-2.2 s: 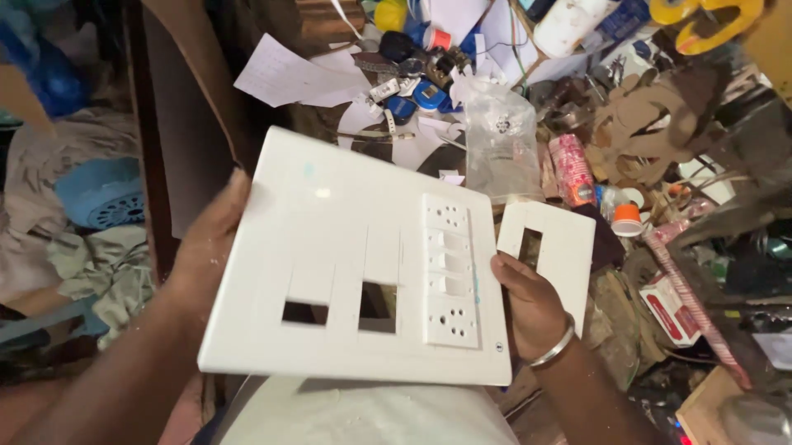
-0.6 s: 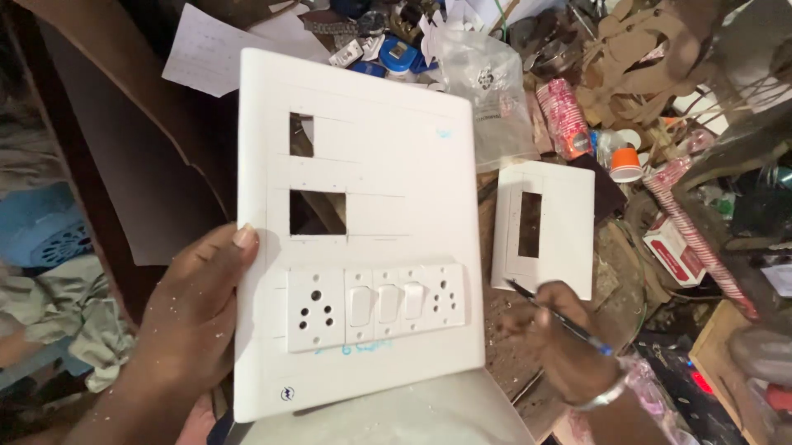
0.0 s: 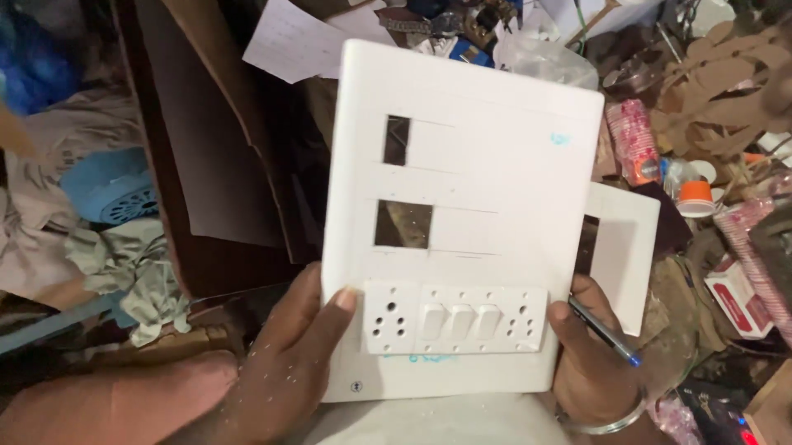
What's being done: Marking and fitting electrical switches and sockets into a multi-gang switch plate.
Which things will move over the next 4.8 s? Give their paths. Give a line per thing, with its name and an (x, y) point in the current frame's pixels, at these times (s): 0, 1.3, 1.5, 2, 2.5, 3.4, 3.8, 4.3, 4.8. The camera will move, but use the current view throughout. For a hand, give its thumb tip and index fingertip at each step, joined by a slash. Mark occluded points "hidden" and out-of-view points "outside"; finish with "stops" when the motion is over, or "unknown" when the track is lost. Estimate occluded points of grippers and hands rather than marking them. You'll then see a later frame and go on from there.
large white switch plate: (454, 225) (451, 232) (453, 236) (459, 241) (460, 240) (455, 249) stops
grey marker pen with blue end: (603, 330) (460, 319) (460, 326) (494, 330) (493, 330) (519, 343) (516, 341) (549, 336) (555, 336)
set of white switches and sockets: (454, 319) (433, 319) (433, 321) (456, 326) (456, 327) (463, 334) stops
left hand: (351, 293)/(368, 273) (367, 289)/(374, 274) (370, 289)/(378, 277) (377, 294)/(385, 283) (377, 296)/(383, 285) (374, 302)/(379, 293) (373, 303)/(379, 291) stops
right hand: (562, 304)/(548, 282) (419, 373)/(439, 300) (419, 368)/(438, 307) (447, 380)/(475, 308) (450, 373)/(477, 314) (473, 377)/(510, 329) (473, 374)/(509, 326) (504, 383)/(529, 308) (506, 373)/(544, 320)

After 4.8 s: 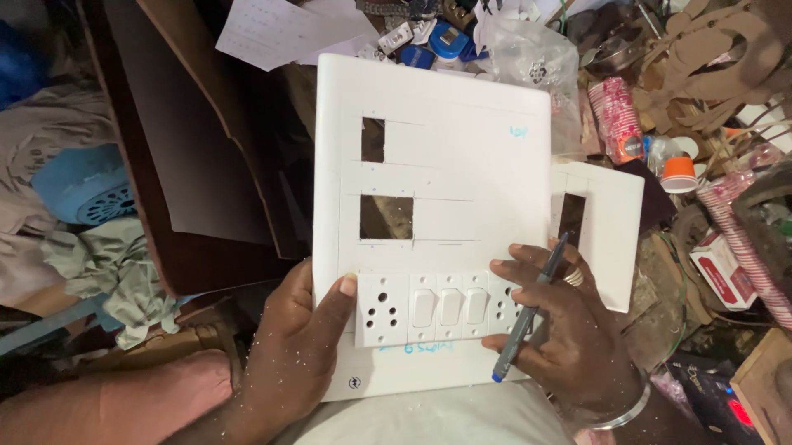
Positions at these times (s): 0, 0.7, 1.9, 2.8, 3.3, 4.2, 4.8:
grey marker pen with blue end: (531, 308) (590, 371) (427, 313) (453, 388) (410, 410) (474, 309) (421, 350)
set of white switches and sockets: (443, 308) (447, 307) (399, 316) (407, 310) (397, 305) (418, 313) (389, 309)
right hand: (486, 348)/(519, 292) (561, 404)/(541, 338) (403, 320)/(399, 299) (421, 387)/(427, 366) (391, 393)/(388, 386) (437, 315)/(449, 287) (407, 335)/(395, 324)

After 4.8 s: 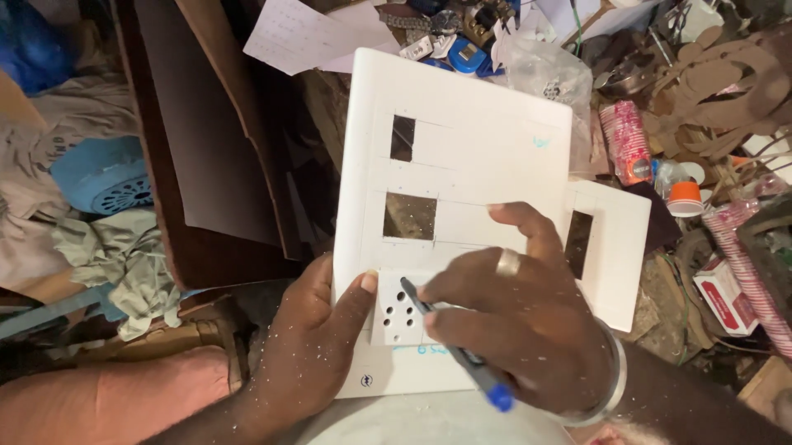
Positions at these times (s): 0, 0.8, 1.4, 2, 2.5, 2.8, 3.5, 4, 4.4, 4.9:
grey marker pen with blue end: (455, 346) (523, 315) (570, 349) (513, 391) (498, 397) (522, 397) (547, 317) (538, 315) (548, 326) (575, 320)
set of white switches and sockets: (415, 309) (457, 314) stops
right hand: (439, 332)/(435, 318) (490, 311)/(507, 295) (507, 334)/(528, 317) (481, 383)/(493, 362) (463, 383)/(474, 366) (474, 382)/(486, 369) (509, 312)/(527, 293) (502, 306)/(516, 294) (508, 311)/(521, 298) (535, 309)/(558, 291)

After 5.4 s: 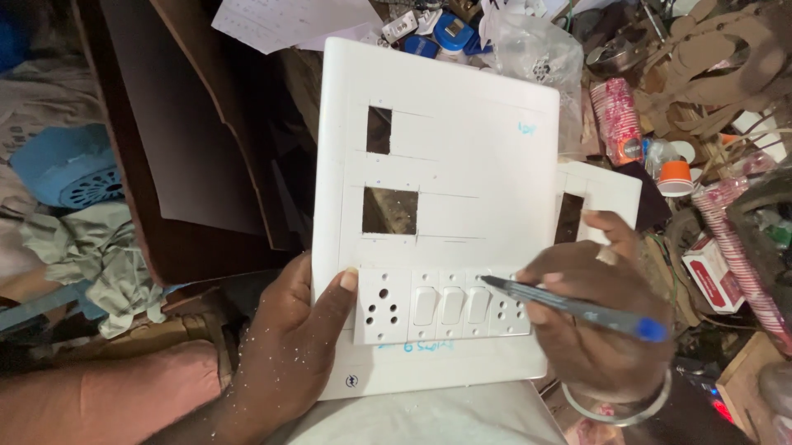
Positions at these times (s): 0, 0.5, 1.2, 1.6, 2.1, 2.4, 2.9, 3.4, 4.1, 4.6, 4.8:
grey marker pen with blue end: (572, 307) (611, 301) (589, 295) (624, 356) (602, 363) (590, 371) (588, 376) (552, 364) (553, 378) (513, 365) (532, 379)
right hand: (521, 297)/(544, 277) (569, 296)/(600, 273) (548, 290)/(573, 268) (571, 340)/(603, 324) (561, 352)/(586, 332) (552, 353)/(566, 342) (539, 359)/(573, 341) (513, 350)/(530, 337) (503, 364)/(527, 345) (482, 355)/(493, 338) (480, 366)/(498, 353)

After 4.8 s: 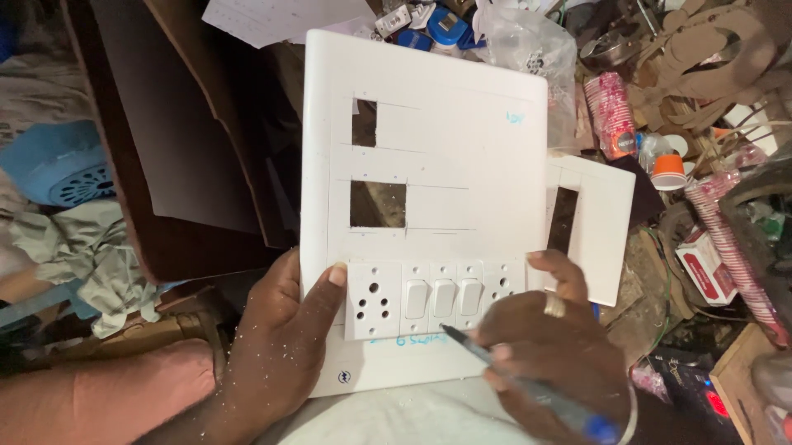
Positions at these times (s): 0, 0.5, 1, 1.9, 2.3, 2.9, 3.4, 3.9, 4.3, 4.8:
grey marker pen with blue end: (527, 381) (499, 374) (459, 392) (429, 394) (405, 412) (674, 314) (610, 364) (587, 363) (588, 356) (589, 342)
set of white switches and sockets: (437, 298) (436, 298) (428, 297) (411, 298) (407, 293) (424, 302) (430, 298) stops
left hand: (341, 270)/(352, 267) (341, 271)/(352, 265) (339, 271)/(350, 265) (336, 277)/(349, 270) (336, 274)/(347, 268) (329, 272)/(337, 266) (334, 265)/(338, 264) (329, 263)/(332, 265) stops
right hand: (474, 367)/(493, 355) (458, 364)/(478, 346) (435, 371)/(443, 362) (392, 389)/(409, 371) (391, 384)/(387, 379) (651, 292)/(660, 286) (590, 389)/(598, 362) (582, 385)/(578, 372) (585, 381)/(578, 369) (579, 359)/(589, 334)

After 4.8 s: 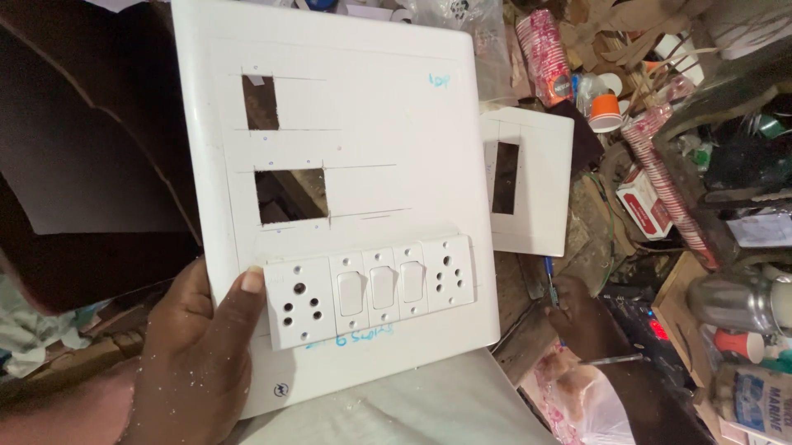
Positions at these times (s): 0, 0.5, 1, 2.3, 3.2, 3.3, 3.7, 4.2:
large white switch plate: (351, 194) (352, 195) (357, 198) (371, 196) (544, 199) (543, 219) (655, 229) (298, 67)
grey marker pen with blue end: (553, 294) (552, 298) (549, 283) (552, 289) (556, 306) (556, 308) (559, 320) (559, 320)
set of white switches and sockets: (375, 287) (375, 289) (379, 291) (387, 285) (431, 206) (430, 210) (520, 285) (581, 337)
left hand: (256, 277)/(268, 273) (256, 277)/(271, 269) (262, 276)/(273, 272) (275, 262)/(287, 257) (499, 300)/(495, 272) (488, 311)/(490, 283) (536, 322)/(527, 297) (226, 196)/(205, 201)
right hand: (546, 311)/(553, 285) (544, 298)/(547, 260) (542, 286)/(564, 242) (563, 288)/(602, 282) (386, 206)/(379, 185) (390, 205)/(379, 180) (494, 265)/(476, 238) (610, 334)/(606, 323)

